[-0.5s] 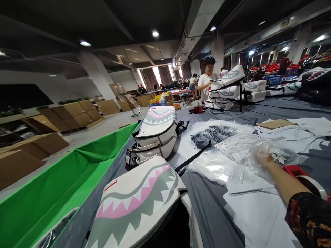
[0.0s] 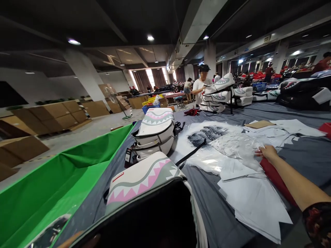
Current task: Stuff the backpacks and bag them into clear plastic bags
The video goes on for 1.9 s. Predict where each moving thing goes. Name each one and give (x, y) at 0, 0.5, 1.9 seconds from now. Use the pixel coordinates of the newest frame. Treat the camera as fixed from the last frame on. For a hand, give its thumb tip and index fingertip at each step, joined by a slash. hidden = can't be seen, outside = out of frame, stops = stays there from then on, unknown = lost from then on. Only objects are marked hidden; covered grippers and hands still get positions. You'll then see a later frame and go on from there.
white shark-mouth backpack: hidden outside (158, 238)
right hand: (253, 137)/(254, 143) outside (153, 172)/(158, 166)

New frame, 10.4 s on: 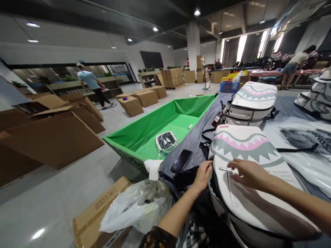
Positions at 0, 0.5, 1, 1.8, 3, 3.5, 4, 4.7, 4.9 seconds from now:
white shark-mouth backpack: (252, 176) (245, 165) (256, 171) (269, 165) (270, 173) (273, 176) (278, 178) (288, 176) (275, 173)
left hand: (210, 166)/(212, 162) (219, 165)/(214, 156) (216, 168)/(218, 170) (276, 219)/(273, 223) outside/(291, 239) (304, 231)/(298, 240) outside/(289, 240) (280, 235)/(259, 235) (267, 235)/(253, 233)
right hand: (237, 177)/(233, 175) (234, 186)/(228, 189) unknown

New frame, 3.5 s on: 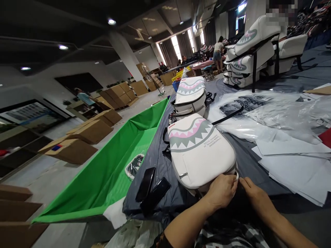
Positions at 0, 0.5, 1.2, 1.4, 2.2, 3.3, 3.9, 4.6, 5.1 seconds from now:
white shark-mouth backpack: (202, 153) (200, 155) (198, 152) (197, 152) (195, 154) stops
white tissue paper sheet: hidden hidden hidden hidden (291, 164) (228, 198) (240, 197) (240, 183) (241, 187)
left hand: (235, 178)/(236, 186) (240, 198)/(233, 189) (219, 194)/(211, 203) (214, 200)/(210, 204) (234, 219)/(231, 202) (208, 181)/(211, 182) (227, 186)/(228, 184) (223, 190)/(226, 184) (225, 192)/(225, 183)

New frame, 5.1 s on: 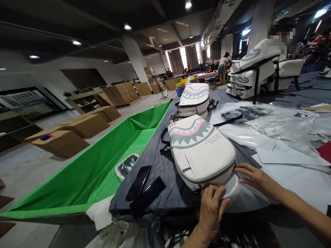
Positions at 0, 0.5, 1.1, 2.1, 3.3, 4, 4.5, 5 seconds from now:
white shark-mouth backpack: (201, 153) (199, 152) (198, 154) (193, 151) (190, 167) (188, 160) (191, 164) (194, 164)
white tissue paper sheet: (242, 193) (234, 192) (231, 192) (204, 176) (218, 195) (213, 194) (210, 211) (212, 213)
left hand: (225, 197)/(225, 187) (224, 200)/(226, 200) (221, 202)/(221, 195) (190, 196)/(192, 172) (190, 212)/(199, 208) (194, 205)/(196, 199) (192, 212)/(195, 208) (196, 213)/(199, 206)
right hand: (240, 177)/(233, 171) (240, 183)/(233, 174) (242, 178)/(234, 181) (220, 174)/(228, 166) (235, 178)/(235, 187) (230, 178)/(228, 187) (229, 203)/(225, 205) (223, 197)/(226, 204)

